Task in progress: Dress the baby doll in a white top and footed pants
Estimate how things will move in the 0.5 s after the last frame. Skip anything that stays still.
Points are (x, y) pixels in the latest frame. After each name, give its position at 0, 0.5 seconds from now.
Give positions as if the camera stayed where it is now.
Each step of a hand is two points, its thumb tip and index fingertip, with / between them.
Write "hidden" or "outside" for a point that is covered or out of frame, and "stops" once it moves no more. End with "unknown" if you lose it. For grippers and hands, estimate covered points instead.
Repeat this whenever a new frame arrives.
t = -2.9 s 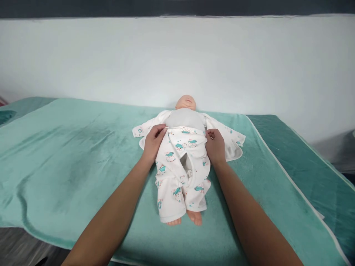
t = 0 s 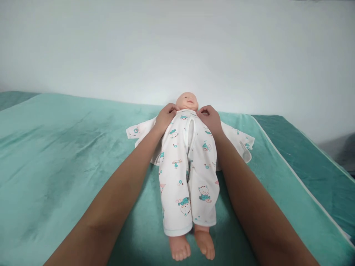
left hand: (176, 111)/(178, 111) (171, 127)/(178, 116)
right hand: (198, 112)/(199, 114) (205, 127)/(201, 120)

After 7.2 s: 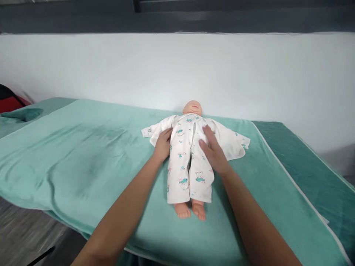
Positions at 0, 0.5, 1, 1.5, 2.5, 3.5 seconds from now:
white printed baby pants: (190, 158) (190, 163) (188, 163) (189, 168) (197, 162) (190, 166)
left hand: (173, 137)/(179, 131) (170, 205)/(173, 195) (168, 200)/(169, 201) (161, 208)/(163, 210) (198, 200)/(202, 202) (168, 152)/(172, 146)
right hand: (200, 139)/(200, 127) (199, 209)/(191, 199) (182, 197)/(178, 198) (190, 219)/(185, 220) (212, 203)/(209, 209) (214, 162)/(206, 154)

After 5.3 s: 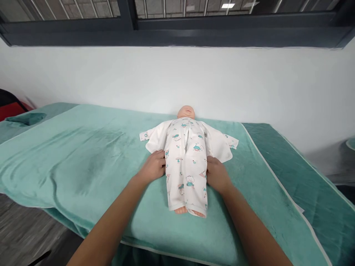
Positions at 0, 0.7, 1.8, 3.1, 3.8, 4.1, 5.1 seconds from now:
left hand: (166, 163)/(168, 168) (157, 152)/(160, 150) (149, 147)/(148, 143) (153, 139)/(152, 142) (190, 152)/(188, 155) (169, 153)/(169, 151) (181, 118)/(184, 117)

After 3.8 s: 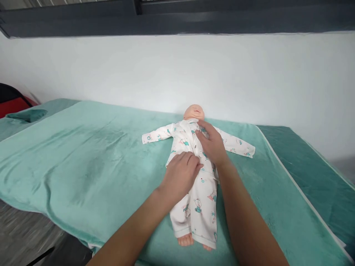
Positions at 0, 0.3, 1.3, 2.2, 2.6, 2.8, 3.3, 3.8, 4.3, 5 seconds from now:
left hand: (200, 163)/(197, 166) (175, 164)/(175, 160) (189, 121)/(193, 119) (195, 115)/(196, 117) (197, 118)/(198, 118) (197, 119)/(198, 119) (196, 122)/(197, 118) (192, 123)/(196, 122) (193, 129)/(193, 133) (197, 130)/(196, 131)
right hand: (198, 130)/(196, 122) (187, 135)/(190, 132) (205, 129)/(206, 125) (203, 120)/(204, 123) (200, 120)/(199, 120) (198, 122)/(198, 120) (195, 126)/(197, 121) (194, 136)/(197, 128) (201, 136)/(200, 136) (202, 133)/(199, 132)

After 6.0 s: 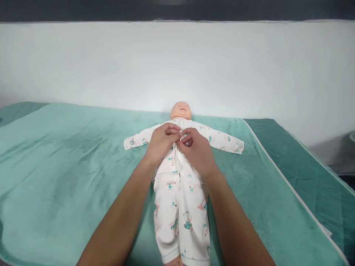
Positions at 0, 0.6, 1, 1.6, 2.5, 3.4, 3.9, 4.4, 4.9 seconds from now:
left hand: (183, 134)/(181, 129) (183, 134)/(178, 128) (180, 133)/(181, 130) (180, 122)/(186, 117) (178, 125)/(185, 119) (177, 149)/(180, 146) (177, 147)/(177, 149) (180, 147)/(180, 145) (183, 147)/(181, 149)
right hand: (180, 141)/(180, 135) (177, 142)/(180, 131) (177, 142)/(180, 131) (181, 136)/(182, 128) (182, 128)/(181, 122) (188, 153)/(186, 150) (183, 153)/(184, 154) (185, 147)/(190, 152) (185, 141)/(189, 149)

